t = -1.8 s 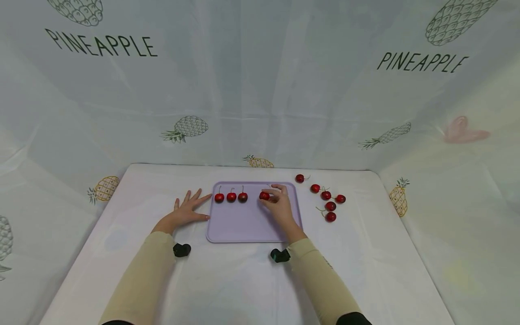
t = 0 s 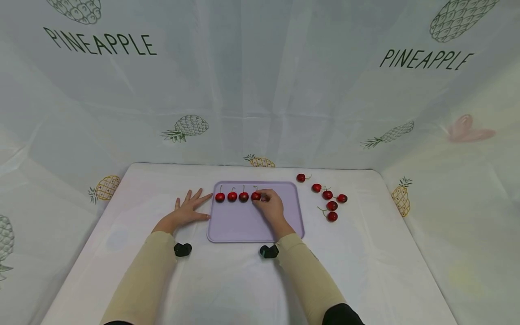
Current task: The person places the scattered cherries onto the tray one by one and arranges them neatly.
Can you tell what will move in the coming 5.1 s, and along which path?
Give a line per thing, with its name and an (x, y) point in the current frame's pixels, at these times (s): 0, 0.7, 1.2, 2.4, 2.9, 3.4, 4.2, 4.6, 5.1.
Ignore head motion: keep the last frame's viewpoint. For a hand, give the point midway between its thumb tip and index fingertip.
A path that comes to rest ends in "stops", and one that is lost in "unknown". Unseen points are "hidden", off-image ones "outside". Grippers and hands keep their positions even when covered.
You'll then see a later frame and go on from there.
red cherry: (317, 188) (317, 188) (317, 188) (317, 188) (315, 191) (307, 187) (287, 191) (276, 193) (271, 194)
right hand: (255, 198) (256, 197) (271, 191) (319, 188) (316, 190) (307, 187) (286, 191) (276, 193) (271, 196)

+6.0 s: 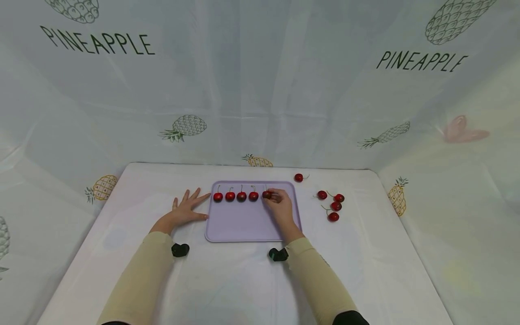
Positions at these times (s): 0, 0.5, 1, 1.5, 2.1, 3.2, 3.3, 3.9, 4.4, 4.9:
right hand: (268, 197) (267, 196) (265, 197) (265, 196) (265, 196) (300, 202) (307, 204) (334, 207) (339, 207) (340, 205)

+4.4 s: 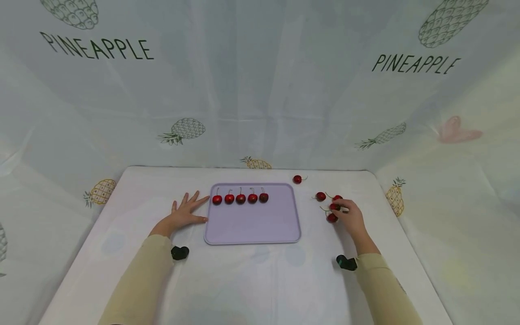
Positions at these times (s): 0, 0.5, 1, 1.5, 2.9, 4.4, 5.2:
red cherry: (335, 207) (334, 207) (331, 201) (312, 205) (256, 209) (216, 215) (216, 216)
right hand: (337, 208) (338, 206) (331, 202) (311, 206) (256, 211) (215, 218) (214, 220)

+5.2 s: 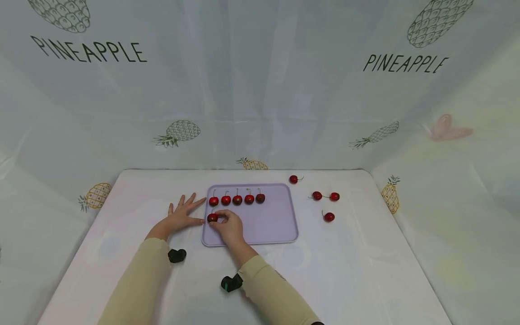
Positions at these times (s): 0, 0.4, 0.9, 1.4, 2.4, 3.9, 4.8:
right hand: (211, 221) (210, 221) (210, 221) (210, 221) (210, 220) (292, 186) (294, 183)

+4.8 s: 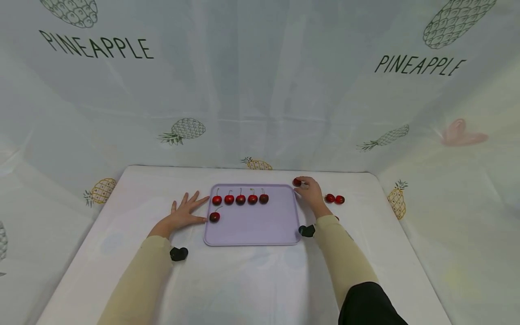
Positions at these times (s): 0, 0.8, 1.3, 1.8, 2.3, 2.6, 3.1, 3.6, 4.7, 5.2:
red cherry: (297, 182) (298, 187) (296, 188) (286, 192) (272, 200) (261, 205) (248, 209) (238, 212) (230, 215) (229, 215)
right hand: (299, 185) (299, 188) (297, 189) (286, 193) (272, 202) (260, 206) (246, 212) (237, 215) (227, 217) (227, 217)

